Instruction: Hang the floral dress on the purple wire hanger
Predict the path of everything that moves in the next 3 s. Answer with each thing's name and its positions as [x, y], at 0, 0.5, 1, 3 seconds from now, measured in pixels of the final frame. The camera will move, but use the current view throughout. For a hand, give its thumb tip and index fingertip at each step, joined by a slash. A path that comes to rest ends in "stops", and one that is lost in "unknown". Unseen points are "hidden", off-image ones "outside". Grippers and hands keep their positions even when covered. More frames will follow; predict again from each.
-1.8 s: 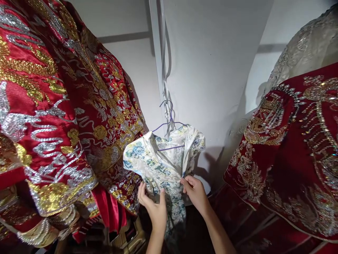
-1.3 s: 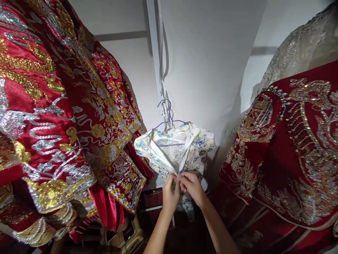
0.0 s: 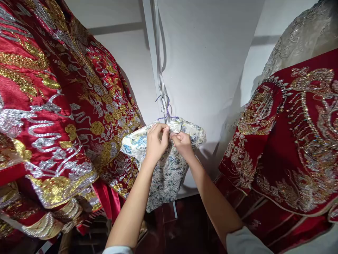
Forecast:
white and blue floral dress: [167, 164] [172, 154] [186, 172] [165, 173]
left hand: [168, 129]/[170, 131] [126, 148]/[129, 146] [166, 158]/[168, 159] [143, 132]/[142, 137]
right hand: [171, 134]/[173, 139] [174, 160]/[175, 165] [186, 157]/[188, 165] [182, 141]/[184, 147]

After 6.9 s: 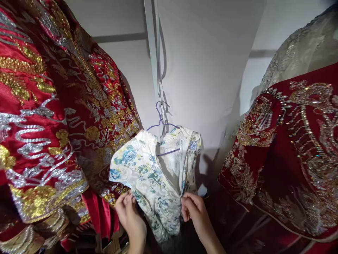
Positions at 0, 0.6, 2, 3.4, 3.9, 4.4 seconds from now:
white and blue floral dress: [158, 180] [168, 172] [166, 166] [164, 199] [166, 179] [164, 184]
right hand: [180, 197]/[185, 211] [177, 188]/[175, 197] [167, 179]/[168, 187] [173, 153]/[170, 151] [185, 144]/[194, 152] [183, 145]/[193, 151]

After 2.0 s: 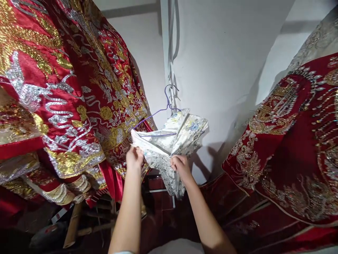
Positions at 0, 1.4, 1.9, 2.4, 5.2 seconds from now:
white and blue floral dress: [172, 148] [169, 176] [172, 160] [170, 163] [171, 165]
left hand: [137, 142]/[137, 142] [146, 181]/[146, 188] [140, 140]/[140, 145] [135, 138]/[137, 143] [161, 174]/[157, 163]
right hand: [173, 160]/[173, 166] [179, 138]/[177, 135] [192, 129]/[201, 137] [190, 130]/[200, 136] [208, 125]/[203, 130]

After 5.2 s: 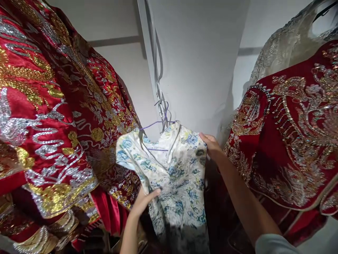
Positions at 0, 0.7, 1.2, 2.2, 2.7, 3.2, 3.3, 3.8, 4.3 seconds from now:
white and blue floral dress: [170, 178] [158, 171] [166, 171] [173, 167] [175, 160] [192, 188] [188, 191] [174, 185] [167, 171]
purple wire hanger: [162, 133] [169, 135] stops
left hand: [161, 189]/[155, 178] [171, 199]/[167, 191] [167, 194]/[155, 187] [169, 134]/[169, 135] [139, 152]/[142, 153] [184, 159]/[185, 163] [180, 159]/[181, 161] [148, 189]/[151, 194] [135, 154]/[138, 156]
right hand: [198, 133]/[195, 139] [173, 170]/[176, 177] [173, 173]/[173, 184] [168, 136]/[170, 144] [178, 163]/[176, 170] [190, 160]/[185, 172] [186, 162]/[180, 177] [179, 140]/[177, 141] [184, 138]/[185, 142]

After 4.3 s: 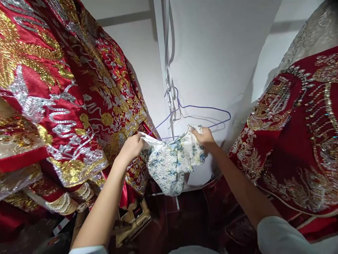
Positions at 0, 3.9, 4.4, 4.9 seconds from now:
purple wire hanger: [184, 120] hidden hidden [174, 115]
right hand: [191, 129]/[192, 133] [199, 198]/[181, 163] [200, 179]/[186, 176] [182, 171]/[181, 177]

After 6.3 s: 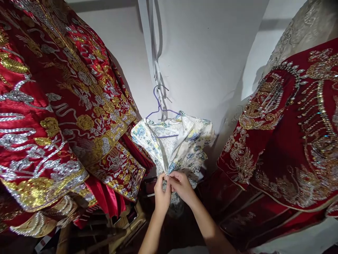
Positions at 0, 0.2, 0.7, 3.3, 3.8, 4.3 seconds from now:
white and blue floral dress: [174, 152] [174, 149] [160, 153] [170, 169] [175, 146] [167, 163]
left hand: [172, 181]/[170, 177] [172, 177]/[171, 183] [167, 164]/[167, 163] [143, 180]/[144, 186] [129, 141]/[132, 139] [137, 123]/[133, 123]
right hand: [166, 178]/[167, 183] [172, 158]/[171, 163] [166, 118]/[164, 122] unknown

